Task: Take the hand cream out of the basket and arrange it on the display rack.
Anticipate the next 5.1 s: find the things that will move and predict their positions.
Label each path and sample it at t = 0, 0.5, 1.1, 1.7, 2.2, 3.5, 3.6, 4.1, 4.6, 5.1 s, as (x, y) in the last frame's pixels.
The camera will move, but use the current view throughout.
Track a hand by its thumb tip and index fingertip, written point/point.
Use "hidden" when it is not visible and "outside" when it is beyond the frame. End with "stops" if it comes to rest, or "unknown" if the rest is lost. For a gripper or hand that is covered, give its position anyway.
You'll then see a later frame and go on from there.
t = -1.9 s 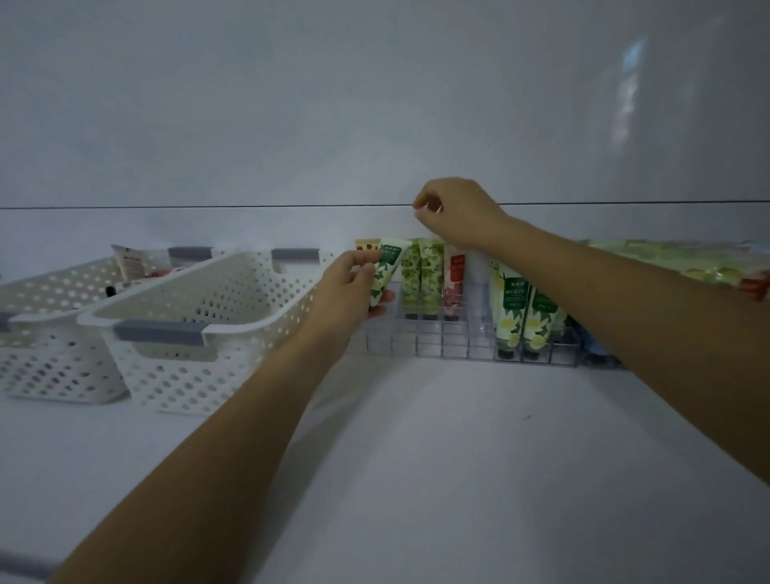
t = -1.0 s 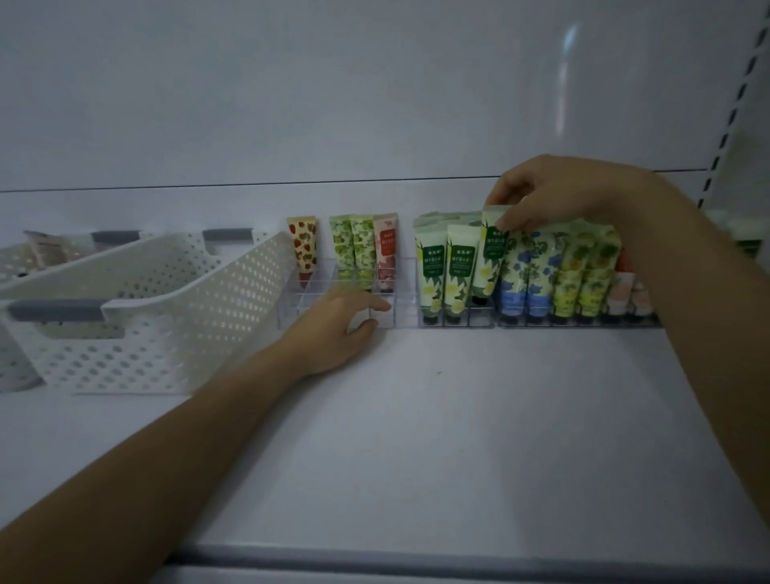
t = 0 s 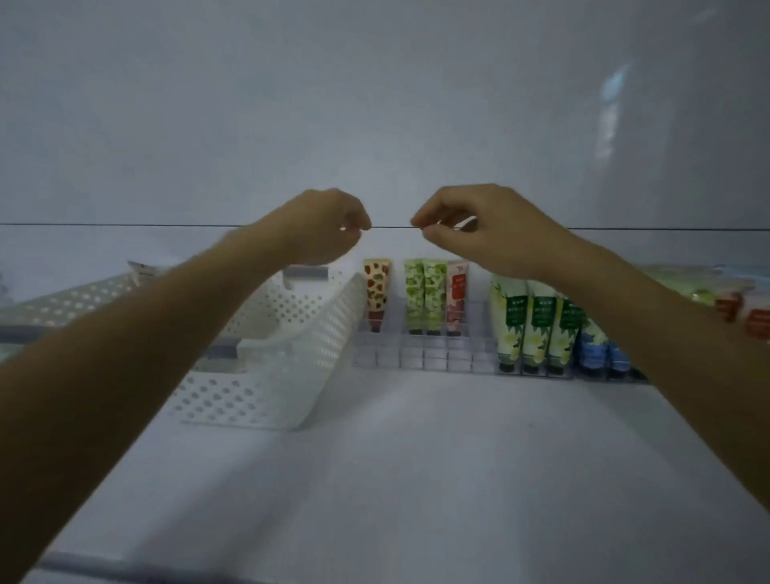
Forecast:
pink hand cream tube with red label: hidden (148, 323) (156, 321) (200, 231) (391, 214) (476, 286) (476, 279) (475, 294) stops
pink hand cream tube with red label: hidden (165, 297) (181, 271) (139, 223) (285, 203) (410, 301) (412, 301) (429, 293) (461, 285) (454, 301)
left hand: (358, 220)/(371, 217) (140, 267)/(163, 262) (181, 276)/(187, 266) (151, 217)/(163, 233) (298, 186)/(296, 201) (414, 286)/(410, 276) (416, 286)/(412, 275) (429, 282)/(432, 275) (427, 320)/(421, 314) (391, 202)/(397, 190)
right hand: (421, 225)/(406, 222) (202, 263)/(199, 263) (170, 311)/(171, 308) (199, 213)/(201, 218) (385, 187)/(379, 191) (474, 259)/(463, 253) (479, 257)/(459, 242) (436, 255)/(432, 248) (465, 251)/(454, 245) (442, 228)/(430, 219)

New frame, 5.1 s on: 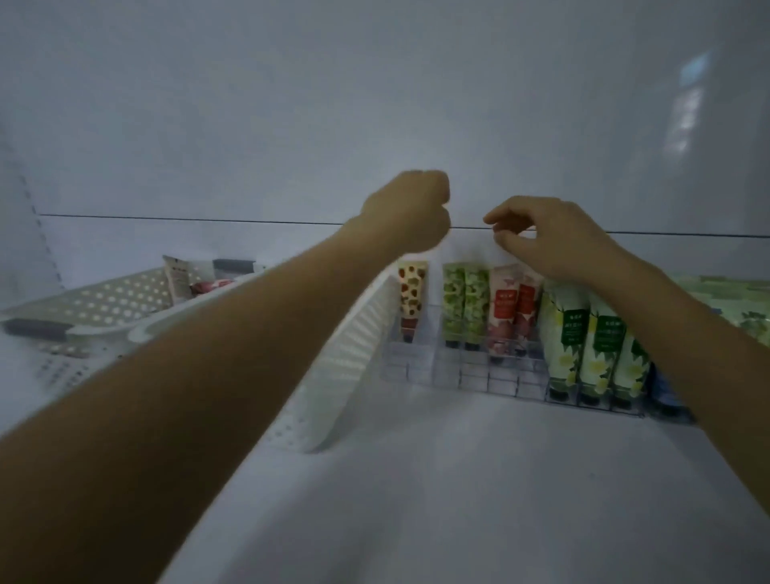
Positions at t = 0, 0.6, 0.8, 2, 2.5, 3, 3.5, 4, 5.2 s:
pink hand cream tube with red label: (179, 279) (179, 279) (179, 279) (183, 257) (308, 210) (464, 270) (511, 296) (515, 313) (506, 334)
pink hand cream tube with red label: (204, 284) (204, 284) (204, 284) (246, 238) (385, 209) (538, 281) (534, 310) (534, 321) (534, 321)
left hand: (437, 199)/(443, 186) (166, 257)/(183, 251) (159, 258)/(189, 248) (180, 240)/(185, 241) (315, 167)/(315, 158) (479, 211)/(471, 203) (519, 249)/(516, 237) (535, 275)/(526, 257) (283, 217)/(286, 218)
right hand: (494, 231)/(481, 220) (205, 246)/(203, 242) (191, 263)/(195, 261) (245, 215)/(259, 204) (384, 170)/(389, 162) (519, 242)/(525, 235) (535, 274)/(519, 276) (535, 272)/(523, 277) (301, 248)/(296, 242)

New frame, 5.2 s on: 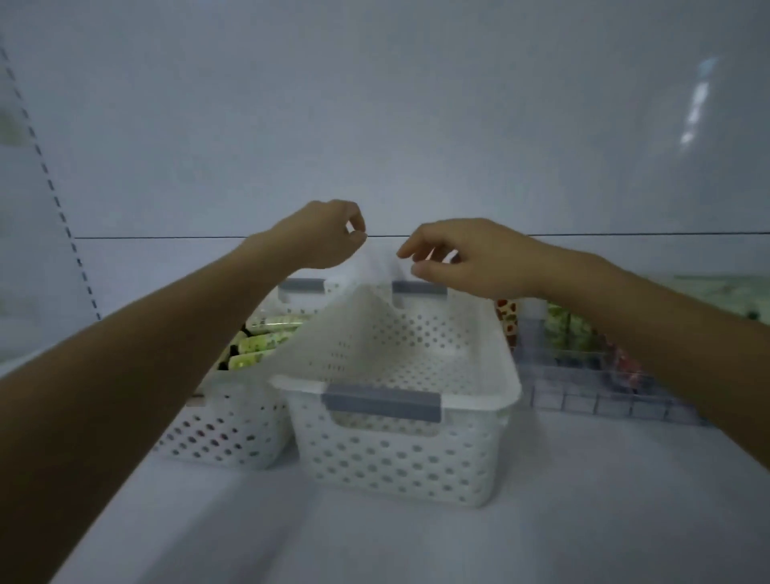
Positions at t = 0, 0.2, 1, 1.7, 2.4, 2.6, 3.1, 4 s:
light green patterned hand cream tube: (262, 342) (262, 342) (266, 339) (346, 250) (560, 299) (564, 301) (573, 326) (573, 326)
light green patterned hand cream tube: (276, 324) (276, 324) (259, 318) (292, 240) (544, 249) (556, 281) (551, 316) (581, 328)
left hand: (365, 230)/(361, 231) (289, 266)/(294, 262) (274, 316)/(283, 314) (308, 227)/(307, 244) (557, 234)/(539, 243) (569, 261)/(551, 272) (562, 295)/(573, 290) (553, 314)/(534, 294)
right hand: (405, 265)/(391, 257) (317, 283)/(311, 280) (279, 339)/(265, 327) (354, 228)/(351, 199) (554, 270)/(549, 243) (557, 270)/(557, 248) (556, 256)/(538, 254) (591, 265)/(568, 269)

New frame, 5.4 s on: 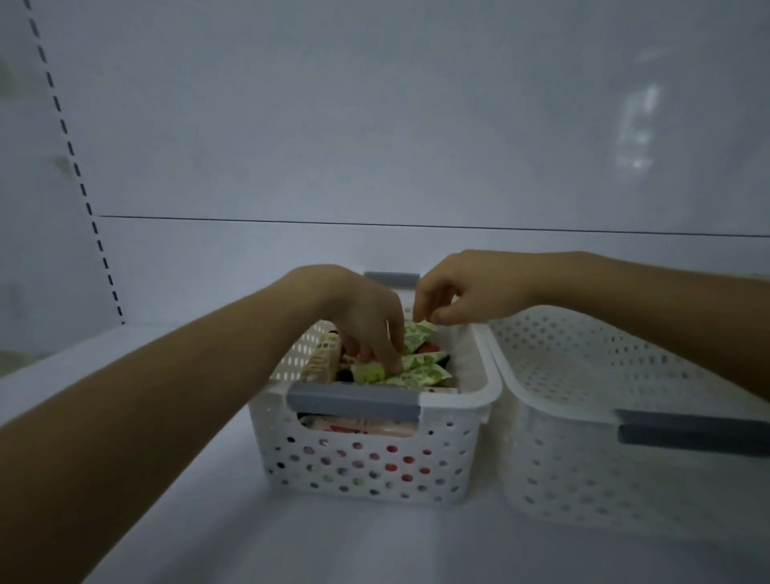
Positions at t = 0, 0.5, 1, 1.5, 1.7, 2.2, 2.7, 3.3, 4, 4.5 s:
light green patterned hand cream tube: (411, 337) (411, 337) (384, 321) (646, 207) (747, 250) (728, 344) (721, 349) stops
light green patterned hand cream tube: (387, 367) (353, 297) (355, 238) (531, 202) (645, 223) (756, 270) outside (769, 336) (751, 348) (751, 348)
left hand: (405, 369)/(398, 355) (355, 286)/(347, 306) (358, 225)/(367, 240) (539, 189)/(525, 197) (661, 205)/(639, 212) outside/(737, 266) outside/(764, 294) (718, 376)/(675, 354) (709, 224)/(679, 225) (415, 278)/(416, 276)
right hand: (426, 317)/(407, 323) (409, 295)/(399, 285) (392, 294)/(388, 291) (658, 166)/(654, 158) (758, 207)/(751, 197) (723, 302)/(721, 297) outside outside (764, 281)/(727, 271) (522, 279)/(495, 281)

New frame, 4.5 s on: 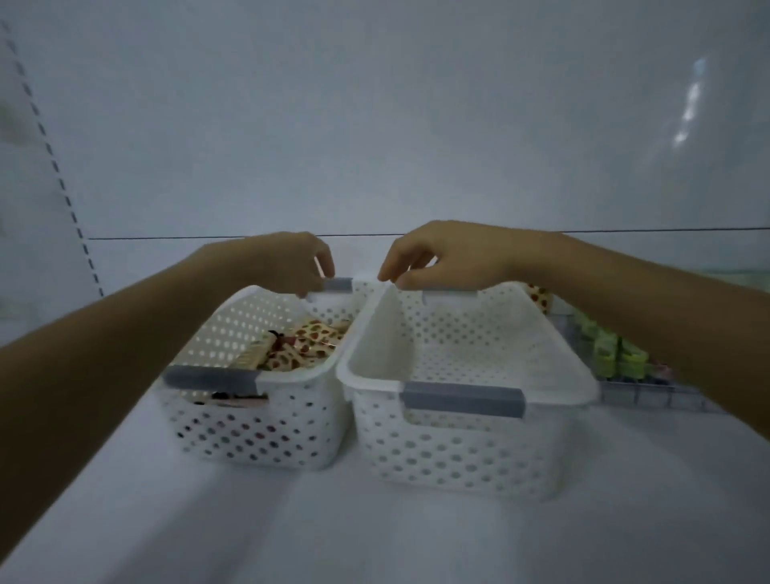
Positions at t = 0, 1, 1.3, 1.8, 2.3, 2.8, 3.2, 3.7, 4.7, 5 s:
light green patterned hand cream tube: hidden (323, 369) (314, 313) (427, 204) (591, 237) (636, 312) (626, 335) (623, 342) stops
cream and red nut-patterned hand cream tube: (253, 353) (262, 358) (265, 359) (323, 236) (521, 229) (591, 250) (569, 265) (622, 270) (570, 302) (565, 313)
right hand: (391, 279)/(375, 282) (316, 372)/(311, 365) (320, 302)/(314, 305) (428, 175)/(425, 181) (591, 203)/(584, 184) (634, 288)/(628, 263) (623, 313)/(614, 292) (618, 224)/(611, 191) (566, 264)/(561, 262) (560, 268)/(550, 269)

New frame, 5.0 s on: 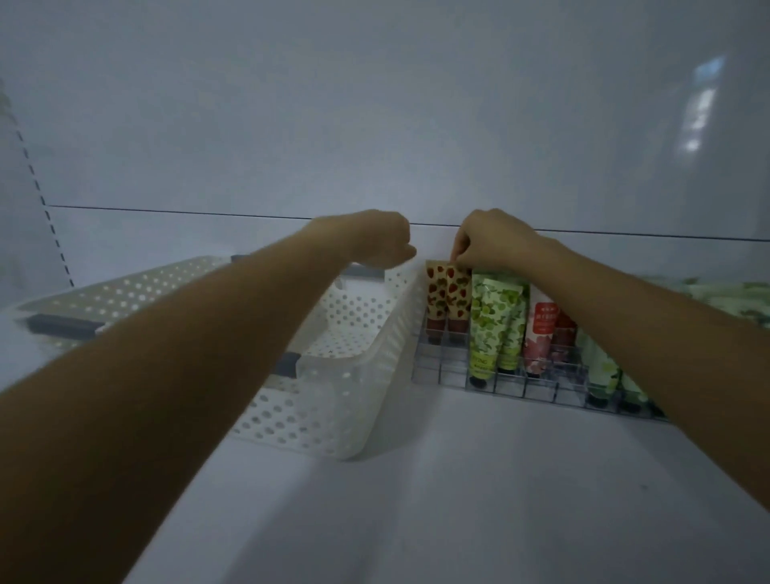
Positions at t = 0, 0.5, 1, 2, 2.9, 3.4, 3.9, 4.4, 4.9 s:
cream and red nut-patterned hand cream tube: (246, 315) (246, 315) (246, 315) (204, 252) (233, 183) (383, 237) (404, 234) (458, 263) (462, 297)
cream and red nut-patterned hand cream tube: (220, 318) (220, 318) (220, 318) (213, 307) (307, 211) (454, 253) (435, 305) (441, 310) (441, 310)
left hand: (415, 239)/(400, 237) (295, 238)/(308, 235) (220, 293)/(249, 290) (227, 245)/(228, 249) (245, 133)/(232, 136) (395, 203)/(400, 198) (403, 199)/(410, 189) (461, 238)/(464, 227) (464, 277)/(463, 264)
right hand: (457, 260)/(452, 261) (389, 234)/(386, 234) (231, 275)/(235, 272) (182, 295)/(193, 301) (299, 179)/(307, 195) (450, 224)/(456, 224) (432, 273)/(430, 251) (461, 271)/(480, 290) (471, 277)/(483, 291)

